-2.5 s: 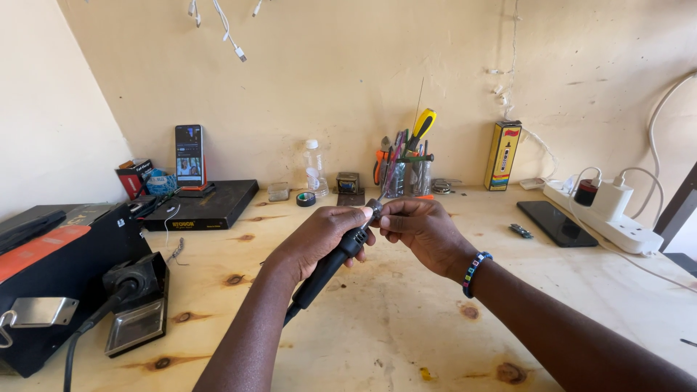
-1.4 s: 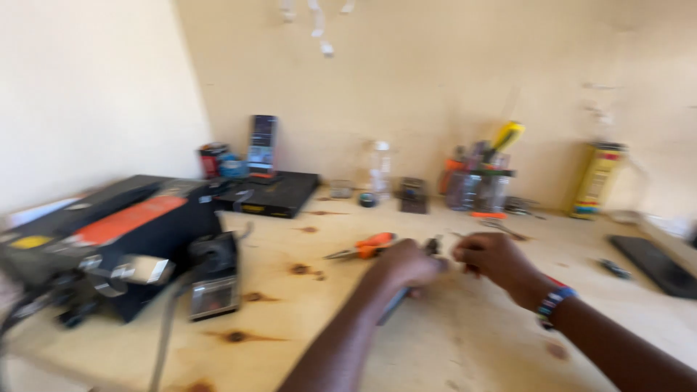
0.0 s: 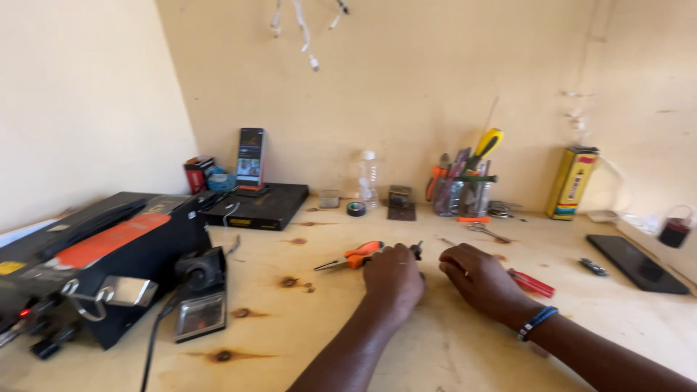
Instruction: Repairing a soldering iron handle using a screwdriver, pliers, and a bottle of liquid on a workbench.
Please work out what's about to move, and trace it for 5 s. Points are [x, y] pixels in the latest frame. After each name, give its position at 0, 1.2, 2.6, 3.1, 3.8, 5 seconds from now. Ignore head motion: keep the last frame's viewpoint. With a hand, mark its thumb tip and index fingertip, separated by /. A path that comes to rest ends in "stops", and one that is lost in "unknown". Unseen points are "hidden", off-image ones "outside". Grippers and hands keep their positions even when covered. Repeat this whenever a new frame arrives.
black soldering iron handle: [401, 267] [371, 279] [413, 286] [405, 282] [374, 275] [364, 286]
red-handled screwdriver: [510, 272] [510, 272] [510, 272] [510, 272] [500, 242] [474, 276]
left hand: [416, 275]/[404, 265] [400, 254]/[385, 268] [448, 278]/[426, 273] [441, 235]/[436, 246] [395, 222]/[409, 242] [383, 239]/[390, 256]
right hand: [442, 263]/[442, 265] [403, 274]/[402, 278] [485, 233]/[473, 233] [500, 265]/[503, 272] [495, 255]/[495, 255] [466, 282]/[465, 283]

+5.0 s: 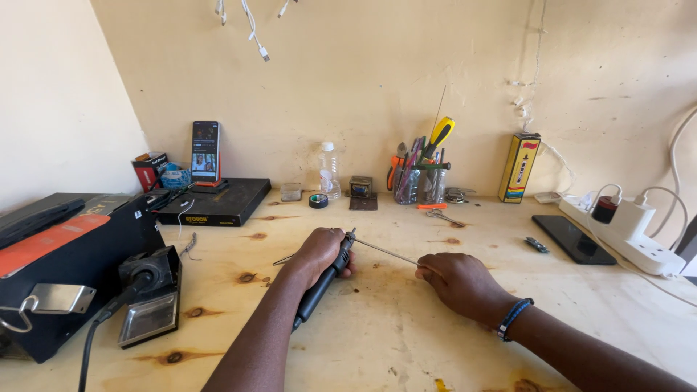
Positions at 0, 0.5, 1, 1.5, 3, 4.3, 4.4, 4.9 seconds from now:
black soldering iron handle: [326, 278] [326, 279] [324, 278] [330, 274] [329, 275] [352, 241] [352, 243] [353, 247]
red-handled screwdriver: [415, 262] [421, 273] [424, 268] [421, 269] [420, 256] [437, 228] [438, 226] [432, 218]
left hand: [343, 231]/[351, 247] [342, 233]/[351, 250] [340, 233]/[349, 249] [347, 233]/[357, 257] [351, 233]/[358, 253] [364, 204]/[374, 214] [366, 204]/[375, 216] [366, 208]/[374, 222]
right hand: [422, 268]/[422, 269] [424, 284]/[408, 275] [433, 277]/[413, 276] [425, 282]/[420, 289] [436, 272]/[426, 261] [446, 237]/[434, 240] [448, 237]/[437, 239] [444, 231]/[437, 216]

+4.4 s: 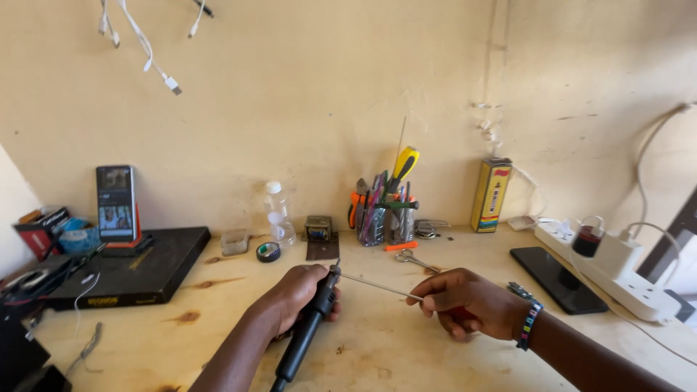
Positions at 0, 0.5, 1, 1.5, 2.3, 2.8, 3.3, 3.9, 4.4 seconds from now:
black soldering iron handle: [310, 321] [314, 320] [323, 315] [314, 319] stops
red-handled screwdriver: [414, 297] [406, 282] [413, 262] [400, 261] stops
left hand: [325, 267]/[337, 281] [326, 267]/[337, 283] [329, 257]/[346, 271] [321, 254]/[337, 270] [320, 254]/[335, 269] [322, 254]/[338, 268] stops
right hand: [427, 308]/[414, 308] [420, 294]/[411, 273] [423, 260]/[432, 251] [431, 248]/[425, 258] [430, 245]/[423, 253] [429, 246]/[423, 252] [429, 245]/[423, 253] [426, 249]/[421, 251] [424, 243]/[424, 256]

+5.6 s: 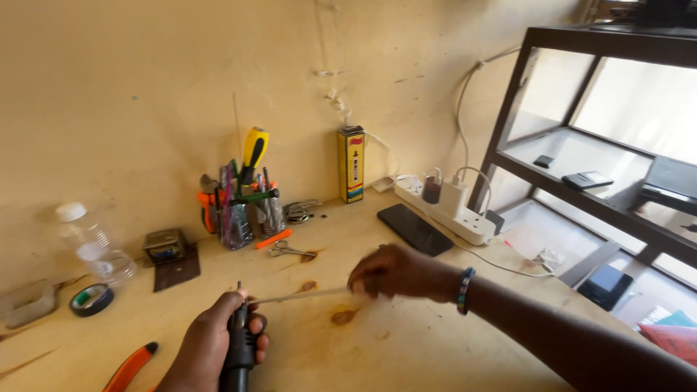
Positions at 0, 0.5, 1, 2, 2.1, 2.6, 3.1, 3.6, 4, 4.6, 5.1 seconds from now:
black soldering iron handle: [239, 354] [236, 346] [234, 366] outside outside outside outside outside outside stops
red-handled screwdriver: [332, 291] [341, 319] stops
yellow bottle with red nozzle: hidden hidden hidden hidden hidden hidden outside [293, 333] [254, 342] [232, 367] [222, 365]
left hand: [243, 289]/[252, 307] [255, 297]/[250, 324] unknown
right hand: [365, 281]/[352, 290] [439, 158]/[441, 158] [434, 175]/[445, 175] unknown

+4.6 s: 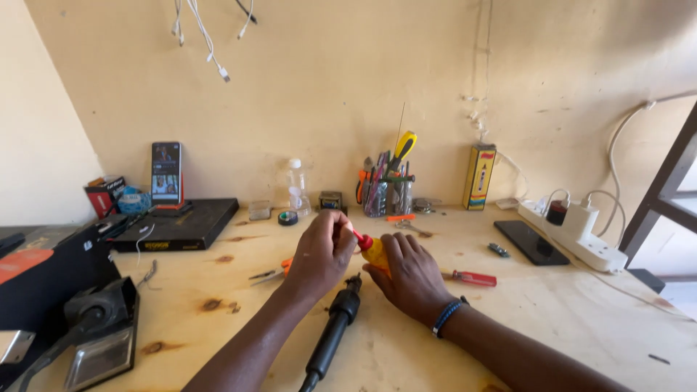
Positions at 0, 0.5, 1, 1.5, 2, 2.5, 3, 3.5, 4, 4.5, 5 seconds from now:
left hand: [348, 229]/[348, 232] [335, 222]/[340, 221] [337, 230]/[340, 228] [336, 228]/[341, 226] [341, 233]/[346, 232] [345, 245]/[352, 239] [349, 249]/[352, 237] [341, 256]/[350, 246] [341, 253]/[349, 245] [341, 250]/[346, 243] [339, 248]/[347, 232]

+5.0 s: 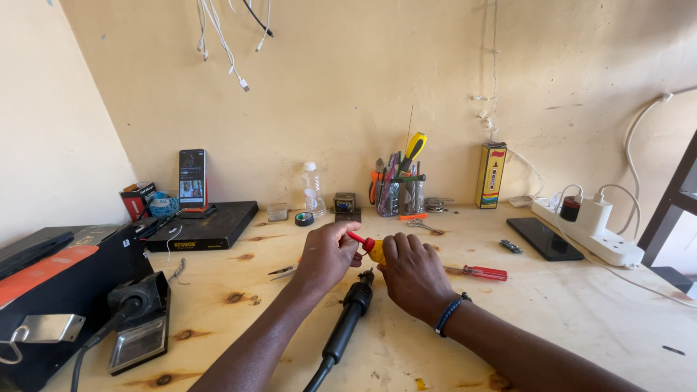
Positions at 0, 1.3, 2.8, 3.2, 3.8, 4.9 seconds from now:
yellow bottle with red nozzle: [380, 250] [406, 240] [411, 256] [426, 237] [423, 246] [413, 248]
left hand: [353, 240]/[360, 225] [345, 248]/[359, 224] [388, 307]/[369, 288] [378, 302]/[364, 290] [378, 301]/[364, 287] [390, 298]/[368, 290]
right hand: [383, 270]/[390, 247] [398, 256]/[409, 232] [402, 252]/[399, 231] [422, 231]/[416, 223] [417, 255]/[413, 228] [401, 253]/[419, 251]

